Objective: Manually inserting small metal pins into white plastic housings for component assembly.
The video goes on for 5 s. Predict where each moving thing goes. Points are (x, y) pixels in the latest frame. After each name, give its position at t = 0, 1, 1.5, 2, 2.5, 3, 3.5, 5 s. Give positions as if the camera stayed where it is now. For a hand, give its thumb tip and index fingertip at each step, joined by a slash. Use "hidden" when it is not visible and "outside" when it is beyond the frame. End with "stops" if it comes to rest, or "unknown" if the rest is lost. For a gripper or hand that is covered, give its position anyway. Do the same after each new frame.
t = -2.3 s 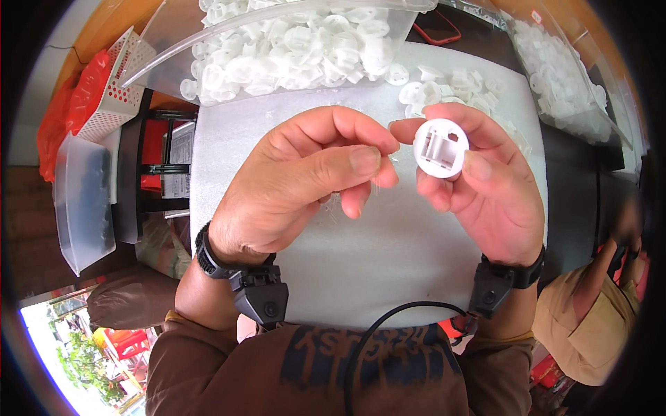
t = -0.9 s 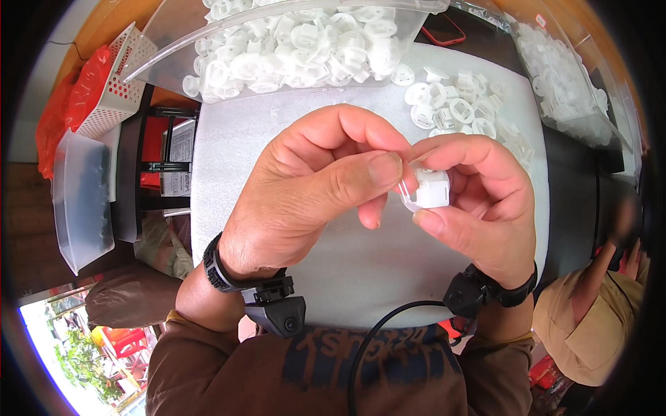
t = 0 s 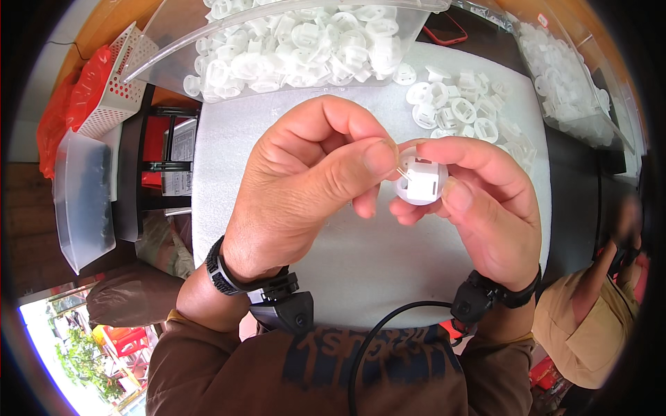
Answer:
white round plastic housing: (420, 177) (431, 181) (431, 185) (436, 181) (442, 186) (452, 191) (450, 192) (466, 187)
small two-legged metal pin: (403, 173) (406, 178) (407, 174) (415, 174) (416, 175) (425, 183) hidden (445, 207)
left hand: (378, 140)/(377, 141) (382, 151)/(372, 150) (387, 156)/(376, 144) (387, 186)/(382, 164) (387, 183)/(396, 164) (392, 202)/(408, 174) (387, 201)/(405, 176) (388, 240)/(436, 234)
right hand: (462, 190)/(428, 145) (459, 202)/(432, 135) (457, 213)/(436, 141) (438, 228)/(448, 148) (451, 239)/(452, 144) (484, 203)/(432, 141) (481, 201)/(433, 138) (479, 235)/(481, 156)

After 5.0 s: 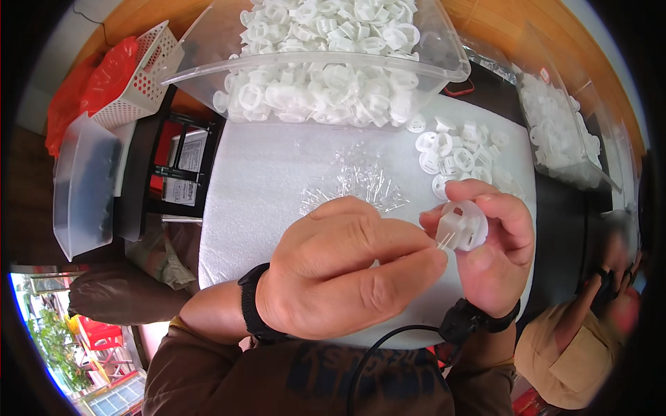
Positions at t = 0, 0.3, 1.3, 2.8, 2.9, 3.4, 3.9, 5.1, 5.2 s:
white round plastic housing: (463, 226) (469, 227) (477, 228) (472, 229) (467, 231) (464, 230) (452, 240) (453, 228) (451, 229)
small two-legged metal pin: (446, 240) (453, 239) hidden hidden (437, 241) (435, 225) (432, 231) stops
left hand: (398, 265)/(441, 259) (400, 255)/(437, 252) (409, 257)/(437, 249) (405, 247)/(437, 236) (410, 250)/(439, 236) (403, 241)/(414, 217) (406, 239)/(416, 229) (405, 244)/(415, 229) (408, 244)/(416, 228)
right hand: (471, 263)/(477, 203) (486, 264)/(487, 199) (475, 271)/(499, 212) (459, 253)/(486, 235) (455, 253)/(480, 239) (448, 261)/(479, 216) (431, 270)/(464, 230) (456, 270)/(461, 181) (447, 273)/(455, 186)

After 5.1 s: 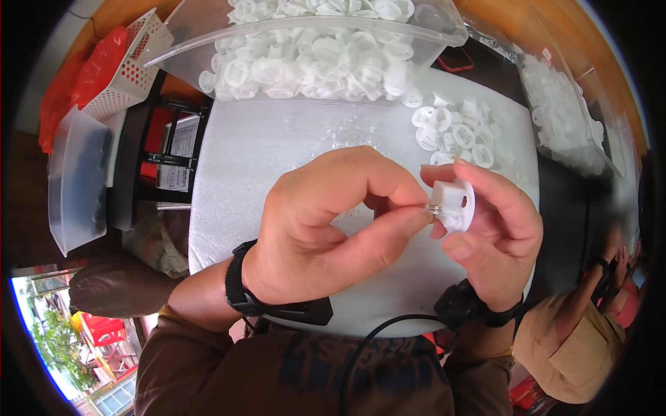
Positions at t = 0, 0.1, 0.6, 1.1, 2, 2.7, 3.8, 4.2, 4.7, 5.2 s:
white round plastic housing: (454, 205) (451, 207) (440, 203) (439, 204) (632, 138) (590, 252) hidden hidden hidden hidden
small two-legged metal pin: (433, 209) (431, 211) (426, 207) (414, 200) hidden hidden hidden hidden hidden hidden
white round plastic housing: hidden hidden hidden (453, 207) (453, 207) (453, 207) (446, 202) (453, 154) (466, 143) (459, 141)
left hand: (400, 223)/(411, 205) (404, 223)/(412, 205) (409, 212)/(410, 202) (402, 196)/(402, 190) (400, 202)/(408, 199) (414, 249)/(420, 239) (376, 192)/(385, 180) (384, 170)/(394, 170) (381, 174)/(386, 171) (402, 192)/(409, 178)
right hand: (458, 253)/(462, 154) (448, 256)/(455, 159) (433, 244)/(450, 166) (427, 240)/(452, 169) (629, 136)/(634, 125) (553, 261)/(627, 216) (451, 213)/(453, 191) (472, 164)/(457, 127) (484, 138)/(465, 118) (476, 152)/(462, 125)

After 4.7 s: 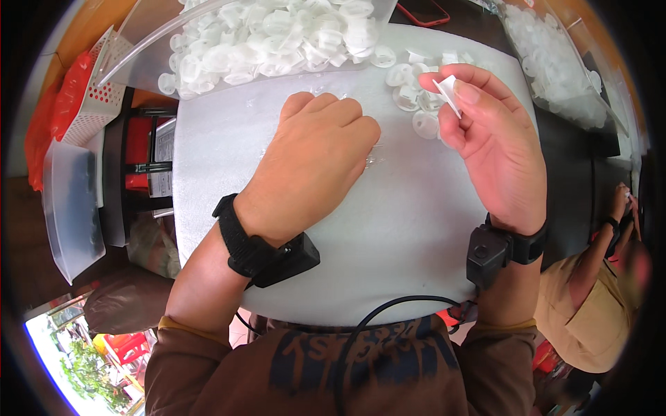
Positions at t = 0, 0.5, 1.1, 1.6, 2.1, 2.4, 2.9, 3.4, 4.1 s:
white round plastic housing: (447, 96) (439, 95) (416, 126) (406, 132) (417, 152) (430, 160) (429, 162) (426, 164) (418, 169)
small two-legged metal pin: hidden (399, 149) (410, 146) (408, 156) (412, 171) (412, 170) (420, 181) (419, 174) (418, 181)
left hand: (359, 146)/(363, 142) (379, 163)/(385, 146) (384, 167)/(391, 146) (378, 174)/(387, 154) (373, 184)/(397, 169) (377, 191)/(391, 167) (388, 200)/(396, 170) (385, 197)/(391, 168) (387, 196)/(389, 174)
right hand: (469, 88)/(444, 70) (462, 106)/(442, 77) (424, 154)/(417, 93) (440, 154)/(420, 87) (443, 183)/(424, 98) (462, 188)/(432, 102) (468, 188)/(436, 97) (463, 200)/(439, 105) (460, 216)/(446, 117)

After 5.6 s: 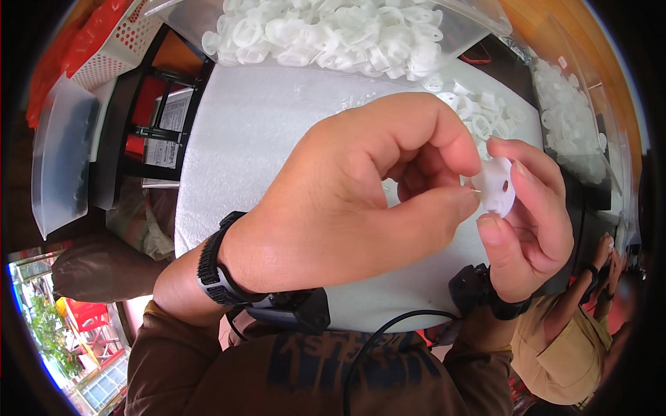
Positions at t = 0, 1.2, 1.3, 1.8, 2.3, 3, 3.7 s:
white round plastic housing: (495, 187) (478, 177) (478, 181) (468, 182) (475, 188) (475, 189) (520, 228)
small two-legged metal pin: (476, 191) (461, 181) (462, 185) (455, 177) (467, 189) (456, 186) (477, 199)
left hand: (449, 204)/(463, 167) (439, 185)/(438, 171) (439, 187)/(439, 176) (440, 170)/(438, 164) (453, 188)/(449, 173) (436, 191)/(439, 172) (462, 208)/(464, 190)
right hand: (488, 230)/(514, 165) (474, 223)/(492, 155) (474, 225)/(494, 156) (456, 223)/(480, 155) (464, 230)/(488, 159) (467, 229)/(489, 157) (490, 256)/(546, 187)

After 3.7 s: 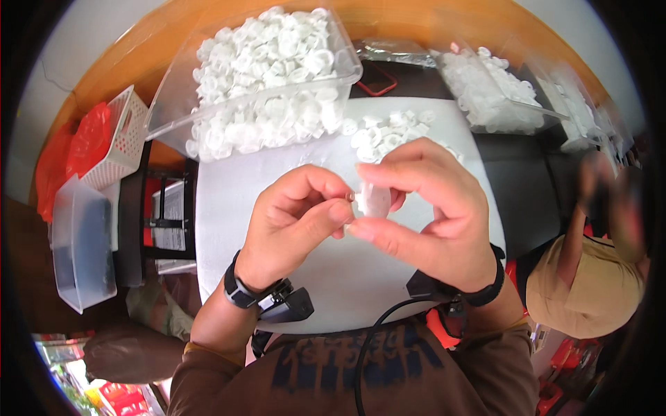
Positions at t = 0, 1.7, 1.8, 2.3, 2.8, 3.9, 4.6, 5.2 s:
white round plastic housing: hidden (405, 140) (371, 136) (370, 161) (361, 175) (365, 178) stops
left hand: (343, 205)/(344, 195) (336, 190)/(334, 189) (335, 191)/(333, 190) (321, 183)/(325, 182) (340, 198)/(343, 194) (340, 196)/(336, 175) (342, 201)/(342, 183) (340, 202)/(342, 184)
right hand: (373, 225)/(366, 170) (409, 148)/(402, 127) (377, 142)/(367, 118) (385, 171)/(369, 140) (373, 186)/(360, 147) (386, 183)/(358, 149) (385, 189)/(360, 146) (384, 200)/(366, 159)

